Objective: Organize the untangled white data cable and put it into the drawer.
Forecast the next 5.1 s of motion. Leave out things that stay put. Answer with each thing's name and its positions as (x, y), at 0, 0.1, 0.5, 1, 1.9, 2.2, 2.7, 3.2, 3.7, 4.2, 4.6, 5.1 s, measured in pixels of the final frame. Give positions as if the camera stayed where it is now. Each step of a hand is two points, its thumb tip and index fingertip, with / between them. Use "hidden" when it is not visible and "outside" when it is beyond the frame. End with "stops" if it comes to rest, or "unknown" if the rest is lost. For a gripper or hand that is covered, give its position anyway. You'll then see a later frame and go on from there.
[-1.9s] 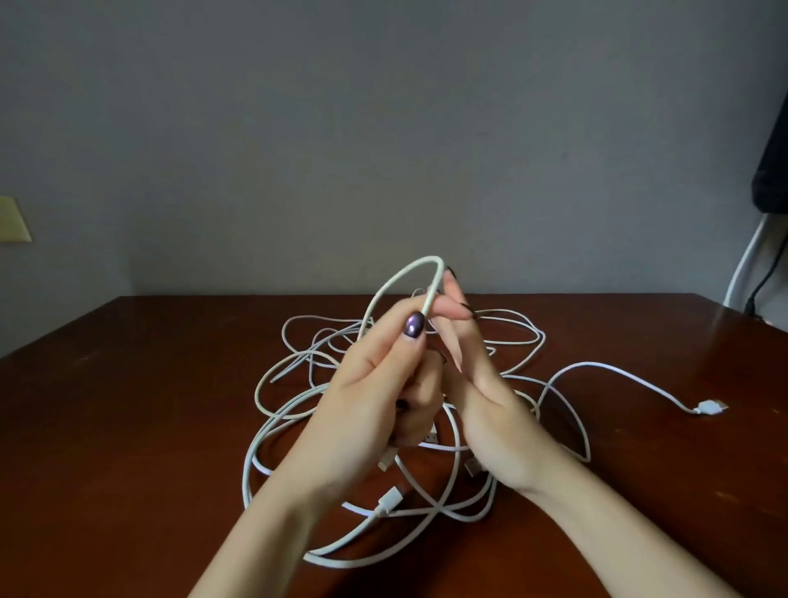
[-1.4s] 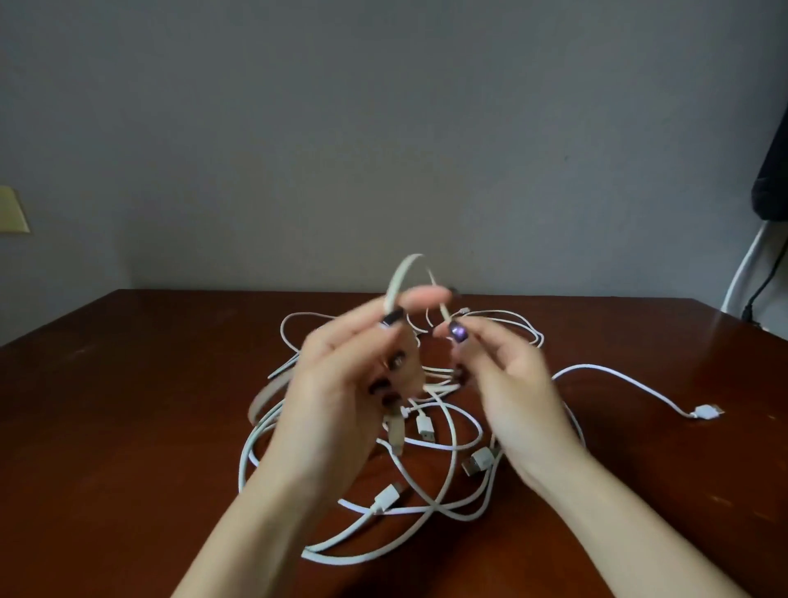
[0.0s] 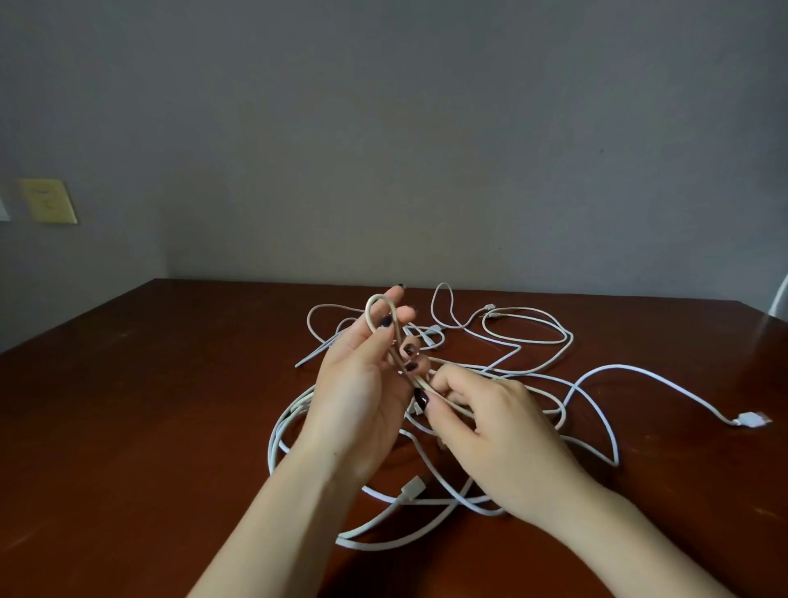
off-white USB data cable: (398, 351) (396, 351) (436, 341) (374, 370) (510, 363) (468, 331) (451, 325) (456, 333) (459, 348) (383, 342) (362, 358) (374, 366)
left hand: (400, 324)/(413, 287) (395, 322)/(408, 289) (426, 329)/(463, 338) (332, 305)/(337, 302) (502, 369)/(514, 425) (459, 347)/(475, 368) (440, 338)/(473, 371) (444, 344)/(482, 350) (451, 357)/(464, 382) (375, 316)/(396, 322) (366, 325)/(379, 325) (369, 318)/(385, 317)
right hand: (421, 392)/(428, 418) (422, 386)/(423, 415) (440, 373)/(431, 392) (439, 392)/(421, 395) (505, 317)/(526, 310) (538, 299)/(504, 300) (489, 342)/(517, 391) (482, 352)/(500, 402) (451, 389)/(461, 412) (426, 417)/(420, 411) (423, 417)/(411, 426) (476, 397)/(472, 405)

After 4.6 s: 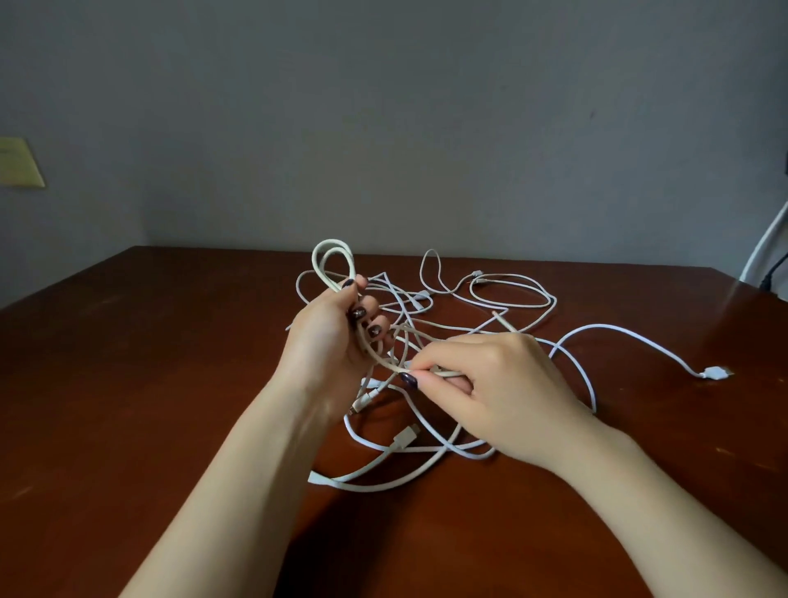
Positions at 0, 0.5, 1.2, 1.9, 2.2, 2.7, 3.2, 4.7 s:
off-white USB data cable: (355, 314) (366, 322) (463, 339) (470, 340) (487, 353) (484, 378) (490, 370) (393, 311)
left hand: (357, 284)/(370, 283) (361, 277)/(377, 275) (477, 320)/(507, 354) (484, 340)/(514, 353) (496, 375)/(540, 375) (505, 382)/(526, 405) (505, 343)/(522, 401) (387, 277)/(412, 312)
right hand: (415, 368)/(403, 378) (465, 349)/(462, 356) (479, 312)/(481, 296) (492, 281)/(472, 273) (491, 270)/(492, 295) (495, 298)/(485, 301) (491, 286)/(494, 320) (423, 373)/(434, 379)

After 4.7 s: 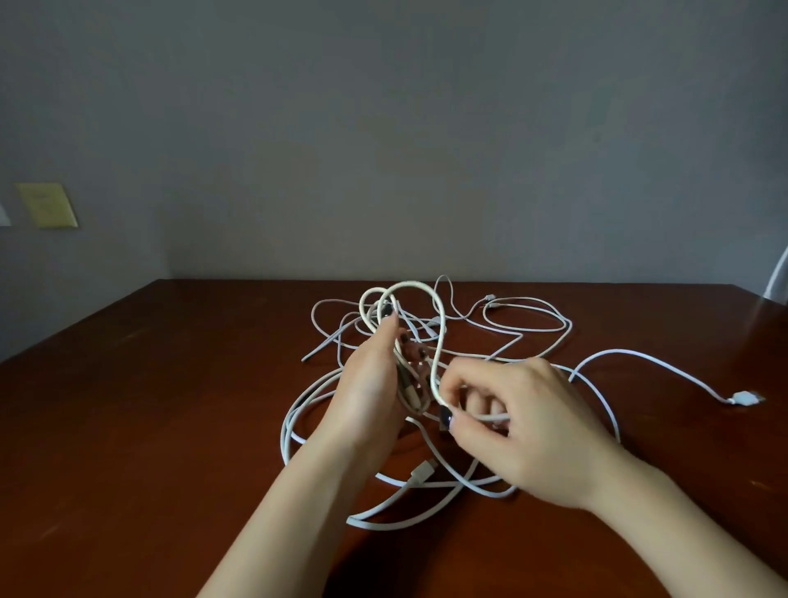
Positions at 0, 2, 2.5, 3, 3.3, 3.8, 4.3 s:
off-white USB data cable: (406, 345) hidden (392, 334) (412, 337) (430, 332) (482, 355) (494, 391)

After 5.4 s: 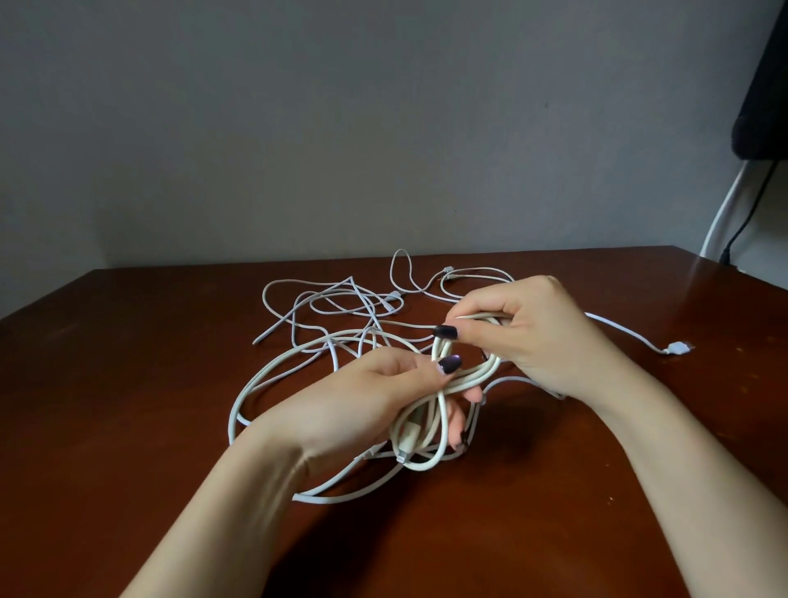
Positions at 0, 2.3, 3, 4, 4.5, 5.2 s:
off-white USB data cable: (443, 385) (408, 316) (388, 317) (406, 285) (376, 299) (435, 337)
left hand: (459, 362)/(482, 408) (421, 336)/(443, 356) (382, 325)/(378, 331) (408, 291)/(411, 301) (374, 308)/(361, 307) (429, 350)/(419, 343)
right hand: (433, 325)/(444, 334) (393, 349)/(419, 365) (404, 352)/(409, 368) (412, 309)/(427, 351) (413, 336)/(414, 341) (439, 277)/(442, 312)

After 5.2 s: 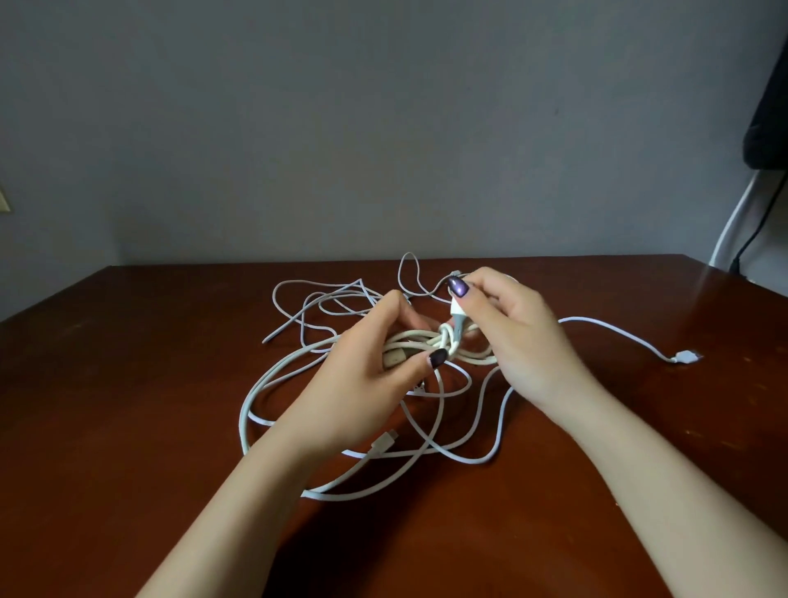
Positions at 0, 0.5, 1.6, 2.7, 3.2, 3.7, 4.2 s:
off-white USB data cable: (443, 340) (440, 354) (436, 331) (420, 334) (434, 338) (438, 320) (431, 319)
left hand: (438, 353)/(428, 346) (434, 356)/(456, 343) (418, 336)/(443, 308) (423, 319)/(423, 341) (421, 308)/(439, 362) (447, 330)/(457, 300) (428, 333)/(450, 297)
right hand: (449, 281)/(451, 316) (444, 295)/(450, 304) (468, 270)/(456, 312) (435, 304)/(425, 262) (446, 290)/(433, 271) (458, 279)/(448, 272) (449, 286)/(447, 283)

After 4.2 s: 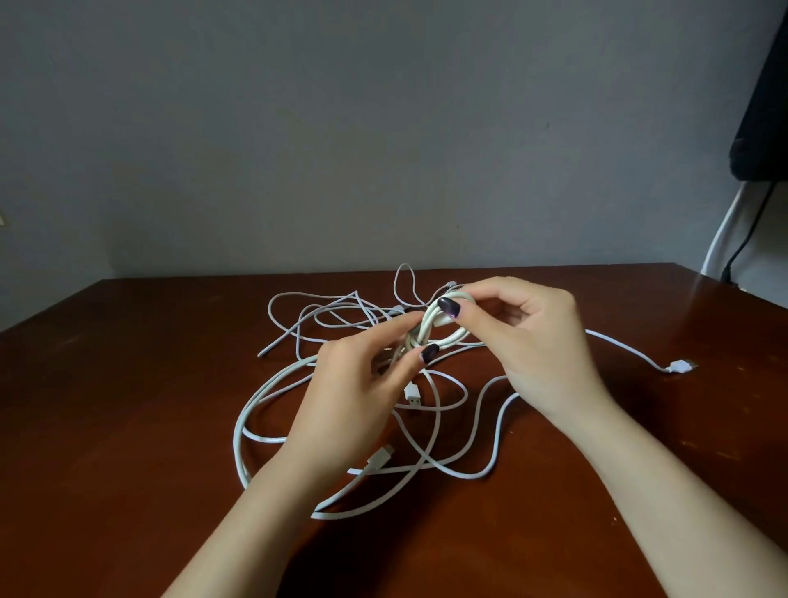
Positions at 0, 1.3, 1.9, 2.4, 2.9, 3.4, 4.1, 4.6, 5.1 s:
off-white USB data cable: (426, 333) (406, 348) (404, 343) (403, 340) (408, 339) (414, 355) (413, 334) (208, 441) outside
left hand: (423, 347)/(444, 312) (396, 325)/(387, 369) (397, 305)/(405, 342) (393, 303)/(408, 334) (396, 307)/(419, 345) (413, 317)/(430, 347) (414, 349)/(425, 318) unknown
right hand: (444, 300)/(441, 298) (419, 334)/(398, 317) (427, 322)/(410, 310) (430, 318)/(408, 301) (420, 315)/(398, 302) (426, 322)/(412, 314) (436, 305)/(429, 298) (264, 388)/(248, 376) outside

